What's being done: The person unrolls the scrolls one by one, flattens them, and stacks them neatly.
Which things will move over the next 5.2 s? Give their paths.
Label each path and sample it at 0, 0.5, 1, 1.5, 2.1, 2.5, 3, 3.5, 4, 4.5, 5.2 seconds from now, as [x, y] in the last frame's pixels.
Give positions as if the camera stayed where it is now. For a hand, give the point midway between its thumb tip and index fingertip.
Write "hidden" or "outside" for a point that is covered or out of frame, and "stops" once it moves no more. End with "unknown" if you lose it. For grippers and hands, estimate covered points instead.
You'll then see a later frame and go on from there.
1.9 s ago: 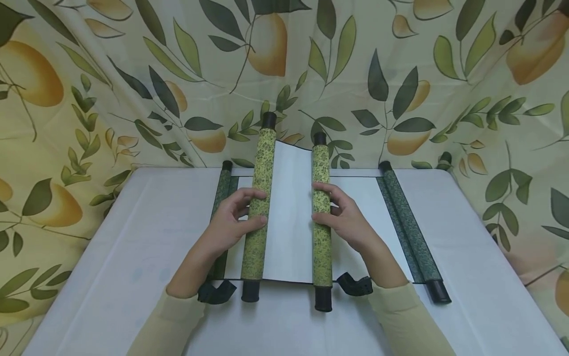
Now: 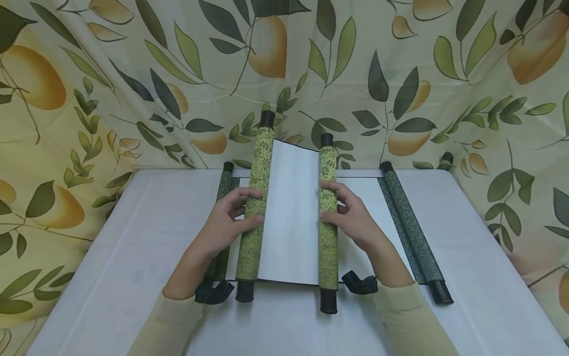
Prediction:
right hand: [329, 199] [329, 198] [332, 198] [332, 198] [335, 196] [337, 197] [337, 197] [338, 196] [338, 197] [341, 196] [344, 194]

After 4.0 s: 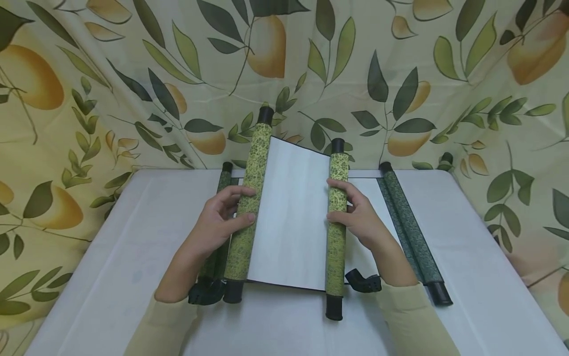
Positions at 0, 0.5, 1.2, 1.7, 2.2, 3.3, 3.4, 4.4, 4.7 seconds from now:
left hand: [264, 204] [263, 203] [261, 202] [259, 201] [259, 201] [252, 197] [252, 197] [243, 206] [246, 210]
right hand: [337, 198] [341, 197] [343, 195] [345, 193] [348, 193] [347, 192] [347, 192] [351, 198] [356, 198]

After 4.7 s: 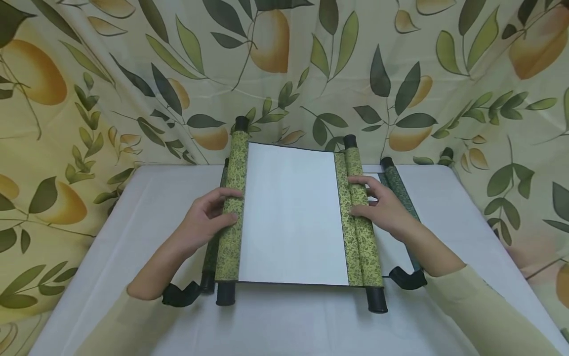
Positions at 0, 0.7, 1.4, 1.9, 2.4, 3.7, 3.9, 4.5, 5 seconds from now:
light green patterned scroll with black ends: [293, 213] [294, 215] [297, 217] [296, 218] [296, 219] [291, 222] stops
left hand: [250, 205] [252, 213] [250, 215] [248, 215] [244, 212] [233, 216] [232, 215] [226, 219] [223, 213]
right hand: [358, 193] [363, 192] [371, 194] [372, 195] [373, 195] [375, 198] stops

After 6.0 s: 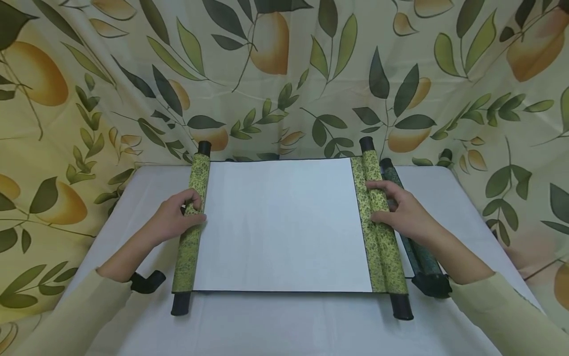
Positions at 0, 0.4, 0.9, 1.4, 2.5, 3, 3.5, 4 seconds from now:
left hand: [212, 212] [209, 210] [204, 212] [200, 209] [197, 213] [195, 210] [194, 212] [195, 208]

